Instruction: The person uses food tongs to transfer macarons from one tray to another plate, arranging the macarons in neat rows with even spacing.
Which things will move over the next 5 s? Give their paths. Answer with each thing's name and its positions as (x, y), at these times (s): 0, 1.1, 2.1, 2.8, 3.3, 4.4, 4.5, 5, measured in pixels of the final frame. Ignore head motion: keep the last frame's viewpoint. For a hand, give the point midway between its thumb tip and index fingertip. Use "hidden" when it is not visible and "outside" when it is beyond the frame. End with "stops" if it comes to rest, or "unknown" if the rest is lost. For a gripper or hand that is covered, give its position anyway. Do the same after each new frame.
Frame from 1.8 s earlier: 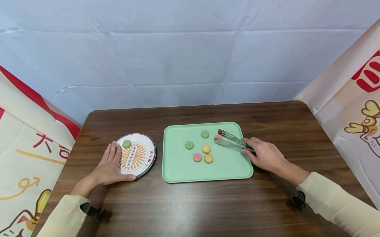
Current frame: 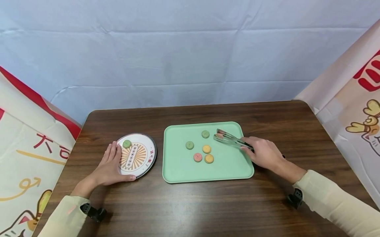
metal food tongs: (239, 142) (239, 141) (233, 137) (225, 137) (221, 137) (208, 135) (207, 135) (203, 135)
pink macaron: (219, 136) (219, 134) (213, 131) (204, 132) (200, 132) (187, 131) (186, 131) (182, 131)
right hand: (245, 144) (245, 142) (239, 139) (231, 140) (226, 139) (214, 137) (213, 136) (209, 136)

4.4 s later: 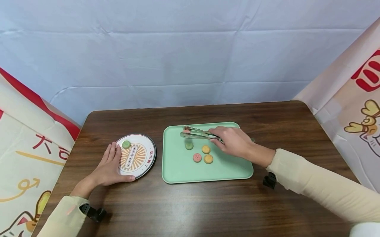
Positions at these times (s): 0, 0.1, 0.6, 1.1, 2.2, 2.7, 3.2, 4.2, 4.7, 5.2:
metal food tongs: (207, 135) (206, 135) (203, 135) (196, 137) (186, 140) (182, 140) (176, 141) (165, 142) (160, 141) (159, 142)
pink macaron: (186, 132) (185, 132) (181, 132) (175, 134) (165, 138) (161, 139) (155, 141) (145, 142) stops
right hand: (213, 137) (212, 136) (209, 137) (202, 138) (192, 142) (188, 142) (181, 142) (171, 143) (167, 143) (167, 143)

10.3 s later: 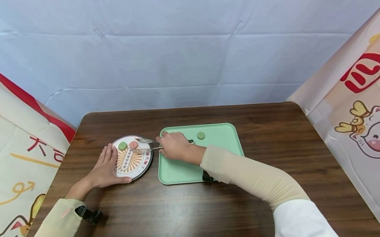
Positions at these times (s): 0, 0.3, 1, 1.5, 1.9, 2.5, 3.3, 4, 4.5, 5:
metal food tongs: (157, 145) (158, 145) (161, 143) (163, 142) (166, 140) (175, 138) (189, 135) (199, 135) (206, 135) (212, 136)
right hand: (163, 145) (164, 145) (167, 144) (169, 143) (172, 142) (180, 139) (193, 136) (205, 136) (211, 136) (217, 138)

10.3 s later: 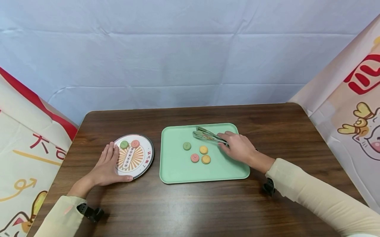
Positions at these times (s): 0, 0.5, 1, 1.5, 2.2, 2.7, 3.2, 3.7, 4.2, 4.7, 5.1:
metal food tongs: (218, 138) (216, 137) (215, 136) (213, 136) (212, 136) (211, 135) (208, 134) (206, 134) (202, 134) (199, 135) (195, 135)
green macaron: (199, 133) (197, 132) (195, 131) (193, 130) (192, 131) (191, 131) (187, 130) (185, 131) (181, 131) (178, 132) (174, 133)
right hand: (222, 140) (220, 139) (219, 139) (217, 138) (216, 138) (215, 137) (212, 136) (210, 136) (207, 136) (204, 137) (200, 137)

